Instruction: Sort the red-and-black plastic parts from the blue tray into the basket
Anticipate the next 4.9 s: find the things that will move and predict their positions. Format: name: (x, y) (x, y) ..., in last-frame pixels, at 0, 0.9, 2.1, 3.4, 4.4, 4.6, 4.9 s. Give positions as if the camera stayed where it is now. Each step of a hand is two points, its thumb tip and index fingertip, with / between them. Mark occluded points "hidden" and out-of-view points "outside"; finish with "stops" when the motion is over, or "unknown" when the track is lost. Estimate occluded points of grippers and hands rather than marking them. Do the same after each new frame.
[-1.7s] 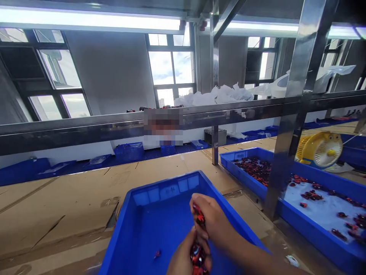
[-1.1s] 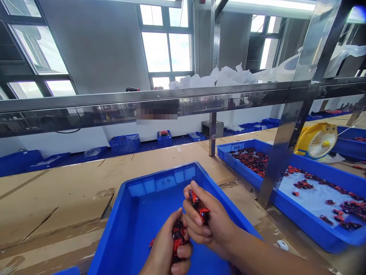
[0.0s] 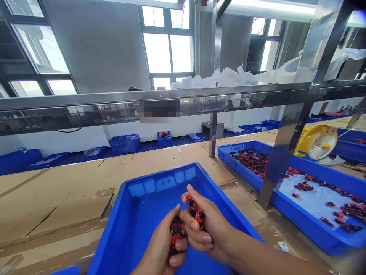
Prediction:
handful of red-and-black plastic parts: (196, 212) (192, 219) (194, 221) (190, 221) (196, 222) (194, 225) (194, 228)
handful of red-and-black plastic parts: (177, 233) (173, 233) (169, 226) (165, 228) (158, 238) (153, 259) (158, 274)
left hand: (179, 207)/(185, 225) (176, 203)/(184, 222) (173, 202)/(176, 214) (168, 203)/(171, 213) (155, 208)/(179, 222) (151, 225)/(171, 256) (155, 240)/(176, 271)
right hand: (189, 185)/(182, 203) (184, 193)/(183, 220) (185, 195)/(180, 210) (168, 225)/(164, 220) (184, 201)/(184, 215) (182, 201)/(181, 215) (182, 201)/(179, 220)

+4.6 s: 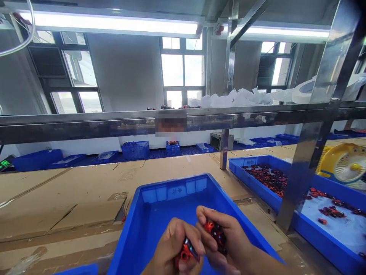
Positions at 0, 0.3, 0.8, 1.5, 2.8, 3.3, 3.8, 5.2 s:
handful of red-and-black plastic parts: (216, 233) (216, 236) (214, 227) (219, 237) (207, 246) outside hidden hidden
handful of red-and-black plastic parts: (186, 254) (193, 268) (188, 233) (188, 238) hidden hidden hidden hidden
left hand: (181, 224)/(202, 253) (187, 237)/(209, 267) (191, 212)/(203, 214) (188, 204)/(203, 203) unknown
right hand: (203, 208)/(203, 222) (203, 208)/(202, 226) (199, 218)/(197, 225) (204, 208)/(204, 226) (194, 226)/(197, 237) outside (199, 234)/(197, 228) (210, 206)/(214, 225)

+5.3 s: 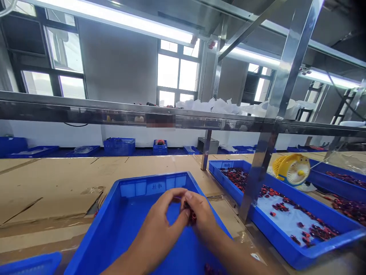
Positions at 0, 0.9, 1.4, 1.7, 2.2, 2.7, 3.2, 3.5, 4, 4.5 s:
small bunch of red-and-black plastic parts: (191, 215) (195, 240) (195, 249) (193, 253) (198, 228) (207, 236) (207, 231) (207, 231) (207, 233) (215, 248)
red-and-black plastic part: hidden (185, 241) (189, 243) (188, 242) (182, 260) (179, 256) (180, 240) (179, 237) (180, 235) (159, 205)
left hand: (186, 208)/(186, 197) (187, 241)/(197, 231) (187, 245)/(198, 230) (193, 246)/(199, 236) (183, 260)/(196, 249) (185, 252)/(194, 242) (186, 245)/(191, 232) (183, 243)/(191, 230) (184, 243)/(191, 229) (166, 207)/(163, 196)
right hand: (186, 193)/(184, 213) (188, 203)/(186, 232) (190, 209)/(186, 233) (190, 209)/(181, 231) (194, 199)/(188, 218) (199, 197)/(205, 234) (200, 196)/(201, 218) (198, 195)/(200, 216) (194, 203)/(193, 219) (196, 217)/(198, 213)

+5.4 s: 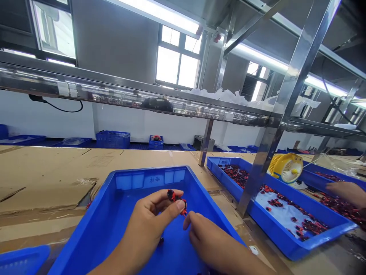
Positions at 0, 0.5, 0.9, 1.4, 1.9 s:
small bunch of red-and-black plastic parts: (208, 227) (201, 224) (237, 206) (226, 204) hidden
red-and-black plastic part: (177, 202) (178, 203) (178, 202) (184, 209) (195, 236)
left hand: (184, 199)/(182, 194) (186, 202)/(183, 196) (186, 200)/(182, 195) (192, 211)/(188, 204) (191, 233)/(204, 226)
right hand: (193, 231)/(184, 230) (189, 198)/(183, 206) (228, 176)/(211, 169) (217, 179)/(210, 179) (174, 207)/(169, 224)

